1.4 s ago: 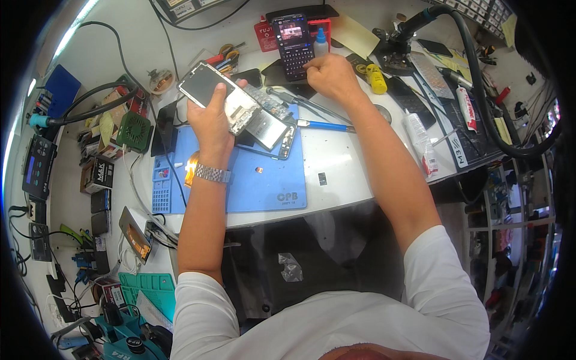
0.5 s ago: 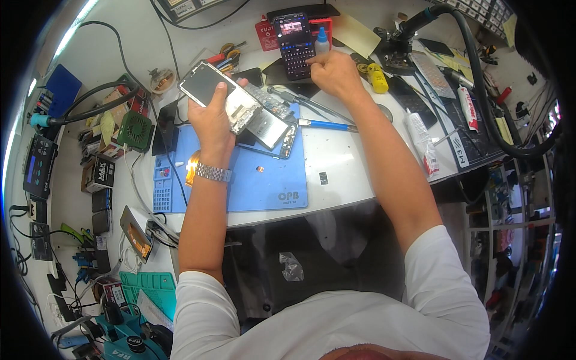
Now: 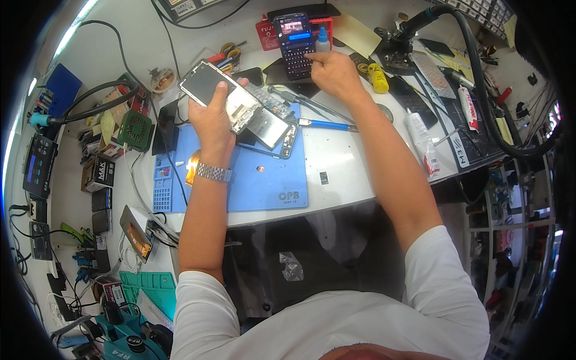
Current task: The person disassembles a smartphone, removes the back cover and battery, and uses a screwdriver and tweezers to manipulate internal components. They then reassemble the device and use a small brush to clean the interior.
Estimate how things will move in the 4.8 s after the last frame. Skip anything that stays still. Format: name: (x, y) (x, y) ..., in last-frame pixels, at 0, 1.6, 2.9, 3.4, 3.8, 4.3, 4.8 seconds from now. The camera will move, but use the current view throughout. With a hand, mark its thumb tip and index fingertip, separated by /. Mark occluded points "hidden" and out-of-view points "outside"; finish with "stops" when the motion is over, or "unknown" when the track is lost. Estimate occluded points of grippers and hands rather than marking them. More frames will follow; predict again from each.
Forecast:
right hand: (317, 65)/(307, 59) (317, 69)/(311, 67) (311, 71)/(304, 70) (315, 64)/(307, 58) (316, 66)/(313, 68) (317, 67)/(313, 68) (309, 69)/(298, 65)

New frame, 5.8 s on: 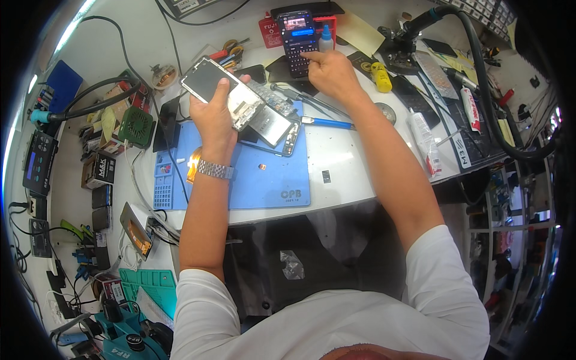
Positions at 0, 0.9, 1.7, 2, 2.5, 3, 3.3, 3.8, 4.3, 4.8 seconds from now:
right hand: (313, 63)/(304, 57) (321, 64)/(315, 64) (319, 66)/(314, 67) (325, 59)/(320, 57) (314, 65)/(303, 60) (320, 64)/(313, 62) (313, 63)/(303, 59) (325, 59)/(319, 57) (318, 66)/(313, 68) (322, 62)/(315, 59)

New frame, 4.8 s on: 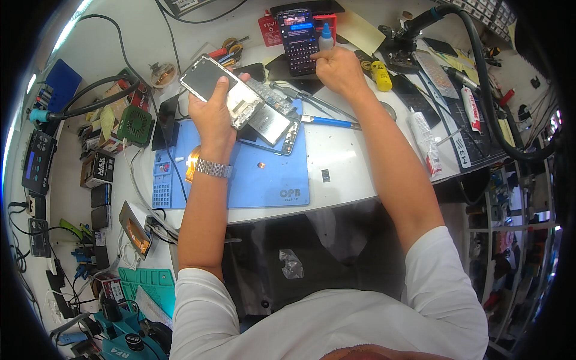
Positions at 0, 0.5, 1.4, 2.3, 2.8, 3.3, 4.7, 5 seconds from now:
right hand: (322, 60)/(314, 58) (320, 63)/(311, 59) (323, 62)/(314, 60) (319, 61)/(308, 54) (324, 56)/(315, 50) (316, 63)/(305, 57) (312, 67)/(302, 65) (315, 64)/(308, 63)

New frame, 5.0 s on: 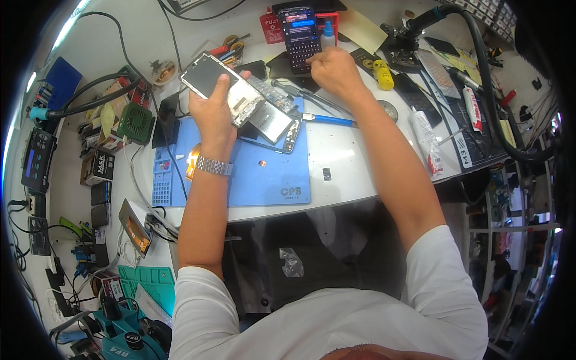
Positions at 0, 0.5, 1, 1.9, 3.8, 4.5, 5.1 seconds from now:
right hand: (316, 62)/(309, 61) (315, 62)/(304, 57) (316, 61)/(305, 54) (318, 63)/(309, 61) (325, 55)/(318, 50) (310, 65)/(297, 59) (318, 61)/(310, 57)

